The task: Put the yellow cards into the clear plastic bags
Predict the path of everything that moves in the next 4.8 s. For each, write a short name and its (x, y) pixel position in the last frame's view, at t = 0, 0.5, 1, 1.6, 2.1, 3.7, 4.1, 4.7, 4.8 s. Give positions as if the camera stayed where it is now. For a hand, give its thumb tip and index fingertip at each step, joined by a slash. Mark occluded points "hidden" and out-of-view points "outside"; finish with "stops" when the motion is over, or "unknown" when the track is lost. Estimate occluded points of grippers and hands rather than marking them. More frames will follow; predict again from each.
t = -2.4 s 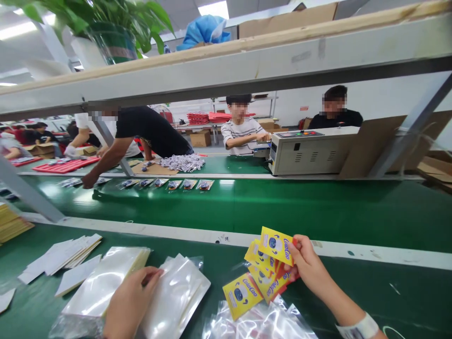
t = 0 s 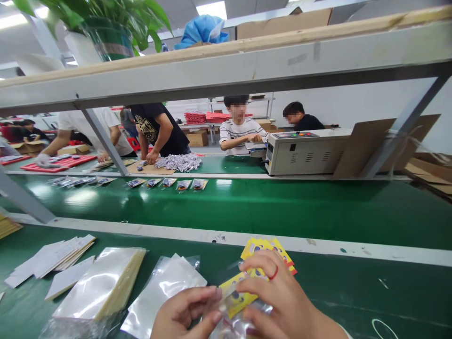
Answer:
yellow card in clear bag: (237, 292) (237, 292) (231, 285) hidden hidden hidden hidden hidden hidden
yellow ColaCao card: (256, 250) (256, 250) (256, 250) (259, 252) (264, 247) (232, 292) (218, 320) hidden hidden
clear plastic bag: hidden (170, 293) (170, 293) (171, 285) (188, 271) hidden (220, 313) hidden hidden
clear plastic bag: hidden hidden hidden hidden hidden hidden (171, 289) (180, 286) (181, 286)
right hand: (243, 310)/(237, 291) (251, 289)/(239, 268) (241, 261)/(238, 267) (267, 264)/(272, 252) (279, 241)/(277, 243) (266, 280)/(255, 282) (239, 309)/(237, 306) (263, 268)/(267, 252) (264, 267)/(267, 252)

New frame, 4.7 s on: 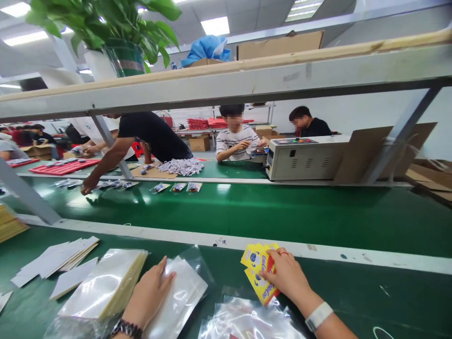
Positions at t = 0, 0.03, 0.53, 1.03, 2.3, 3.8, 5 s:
yellow ColaCao card: (256, 258) (256, 258) (263, 255) (256, 261) (226, 320) hidden hidden
clear plastic bag: (182, 287) (183, 287) (185, 278) (222, 284) (227, 314) hidden hidden
yellow ColaCao card: hidden hidden hidden (249, 260) (249, 260) (261, 262) (255, 261)
clear plastic bag: hidden hidden hidden hidden (171, 285) (168, 296) (212, 290)
left hand: (171, 271)/(167, 259) (170, 270)/(168, 258) (171, 262)/(175, 256) (213, 288)/(218, 284) unknown
right hand: (264, 272)/(267, 256) (265, 271)/(268, 257) (272, 248)/(272, 254) (275, 266)/(278, 256) (244, 318)/(239, 309) (268, 252)/(268, 259) (273, 262)/(280, 256)

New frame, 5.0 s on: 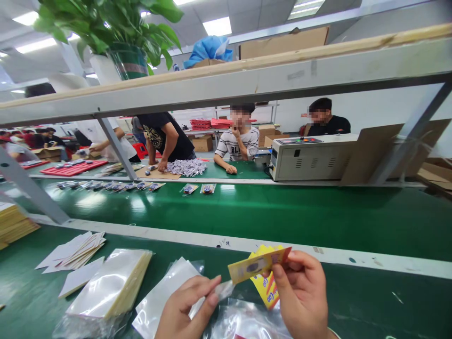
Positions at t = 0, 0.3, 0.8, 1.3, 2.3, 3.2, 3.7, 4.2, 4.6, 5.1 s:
yellow ColaCao card: (258, 265) (258, 269) (247, 266) (239, 283) (234, 288) (229, 295) (229, 320) (255, 336) stops
clear plastic bag: (215, 294) (214, 294) (216, 293) (219, 296) (212, 299) (225, 304) (229, 314) (255, 327) stops
yellow ColaCao card: hidden hidden hidden hidden hidden (251, 265) (251, 265) (259, 270) (261, 260) (254, 269)
clear plastic bag: hidden hidden hidden hidden hidden hidden (175, 297) (178, 294) (179, 281) (198, 277)
left hand: (217, 294)/(224, 286) (219, 295)/(221, 293) (217, 297)/(219, 292) (215, 297)/(217, 295) (213, 294)/(214, 292) (212, 309)/(216, 300) (192, 294)/(194, 269) (171, 274)/(166, 276) (165, 270)/(171, 267) (183, 267)/(181, 247)
right hand: (278, 266)/(285, 259) (279, 268)/(288, 261) (268, 263)/(273, 257) (269, 282)/(263, 281) (272, 289)/(258, 289) (263, 291)/(251, 292) (246, 302)/(243, 300) (269, 284)/(272, 270) (271, 264)/(271, 270) (268, 269)/(269, 267)

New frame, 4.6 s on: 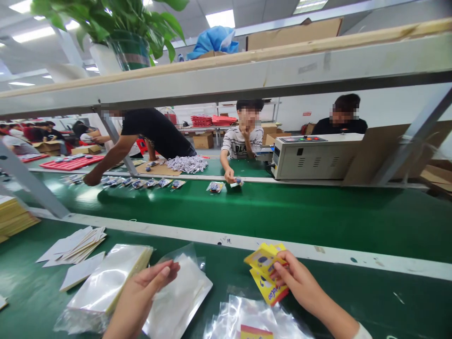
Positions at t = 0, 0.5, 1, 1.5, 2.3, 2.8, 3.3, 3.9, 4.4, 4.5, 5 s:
yellow ColaCao card: (263, 258) (257, 267) (270, 257) (248, 271) (264, 333) (264, 333) (264, 333) (264, 333) hidden hidden hidden
clear plastic bag: (180, 278) (200, 274) (225, 274) (225, 276) (263, 324) (263, 324) (263, 324) (263, 324) hidden hidden hidden
yellow ColaCao card: hidden hidden hidden (263, 261) (263, 263) (268, 260) (268, 256) (253, 270) (225, 289) (219, 293) (258, 330)
clear plastic bag: hidden hidden hidden (175, 295) (175, 295) (182, 292) (175, 288) (221, 287) (224, 305) (221, 309) (258, 323)
left hand: (167, 267)/(172, 264) (186, 264)/(183, 245) (219, 281)/(220, 276) (226, 289)/(223, 275) (175, 274)/(166, 266) (166, 270)/(169, 267) (160, 268)/(164, 261) (219, 296)/(214, 282) (216, 305)/(219, 288) (218, 311)/(221, 290) (167, 268)/(160, 269)
right hand: (272, 262)/(272, 268) (271, 268)/(271, 265) (289, 257)/(289, 248) (270, 269)/(264, 265) (268, 280)/(272, 261) (277, 271)/(278, 265) (281, 259)/(278, 258) (275, 271)/(279, 267) (246, 298)/(235, 292) (231, 321)/(231, 304) (271, 276)/(274, 262)

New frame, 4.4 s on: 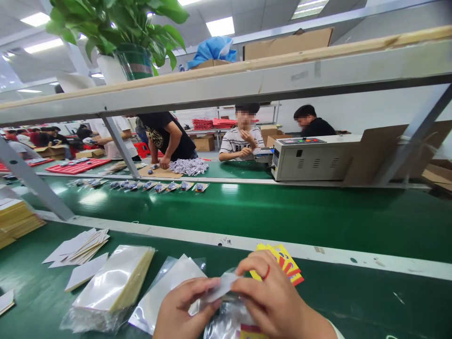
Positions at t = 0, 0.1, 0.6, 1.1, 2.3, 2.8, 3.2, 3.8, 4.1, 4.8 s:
yellow ColaCao card: (225, 286) (219, 290) (255, 323) stops
clear plastic bag: (222, 299) (220, 304) (256, 318) (256, 318) (256, 318) (256, 318) (256, 318) hidden hidden hidden
yellow ColaCao card: hidden hidden (265, 259) (269, 256) (258, 267) (245, 282) (232, 289) (225, 292) (226, 300) (252, 337)
clear plastic bag: hidden hidden (180, 290) (178, 291) (217, 285) (227, 291) (226, 301) (221, 305) (224, 314) (251, 330)
left hand: (217, 302)/(219, 286) (218, 308)/(221, 288) (170, 268)/(163, 269) (163, 267)/(164, 257) (212, 290)/(200, 291) (219, 301)/(210, 266) (217, 295)/(208, 263) (213, 288)/(205, 261) (217, 297)/(212, 266) (160, 275)/(159, 278)
right hand: (245, 294)/(234, 289) (230, 317)/(230, 301) (271, 276)/(275, 263) (278, 265)/(277, 256) (277, 270)/(278, 263) (277, 273)/(267, 269) (259, 286)/(244, 286) (239, 309)/(228, 288) (233, 314)/(226, 307) (273, 275)/(276, 255)

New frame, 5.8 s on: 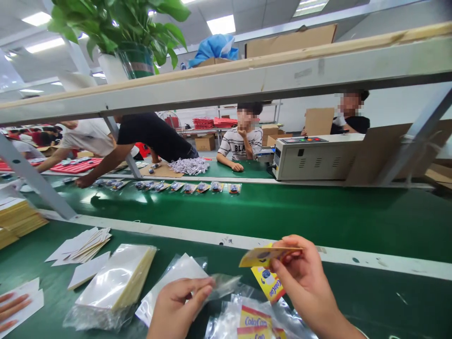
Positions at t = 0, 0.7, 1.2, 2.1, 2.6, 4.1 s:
yellow ColaCao card: (268, 255) (252, 277) (233, 290) (260, 324) stops
clear plastic bag: (219, 285) (223, 285) (228, 303) (259, 318) stops
yellow ColaCao card: hidden hidden hidden (272, 257) (274, 253) (227, 286)
clear plastic bag: hidden hidden (172, 296) (172, 296) (182, 287) (228, 308)
left hand: (210, 285)/(213, 285) (223, 298)/(223, 285) (219, 298)/(222, 288) (170, 270)/(167, 271) (164, 268)/(169, 264) (215, 295)/(208, 271)
right hand: (277, 258)/(280, 243) (274, 274)/(268, 273) (264, 278)/(246, 289) (275, 275)/(279, 259) (277, 271)/(282, 259) (253, 285)/(237, 282)

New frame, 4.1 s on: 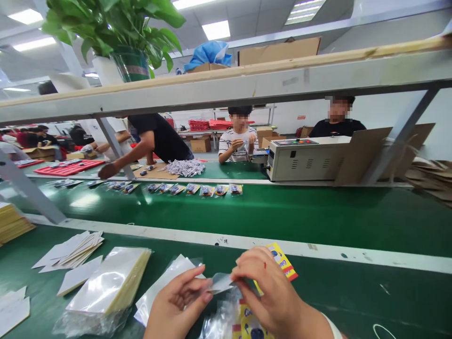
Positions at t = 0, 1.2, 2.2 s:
yellow ColaCao card: (222, 282) (252, 326) (252, 326)
clear plastic bag: (222, 301) (252, 320) (252, 320)
yellow ColaCao card: hidden (276, 258) (236, 262)
clear plastic bag: (166, 287) (178, 292) (210, 280)
left hand: (210, 292)/(204, 270) (171, 269)/(171, 267) (212, 287)/(209, 274)
right hand: (246, 280)/(232, 277) (282, 270)/(285, 263) (263, 258)/(258, 251)

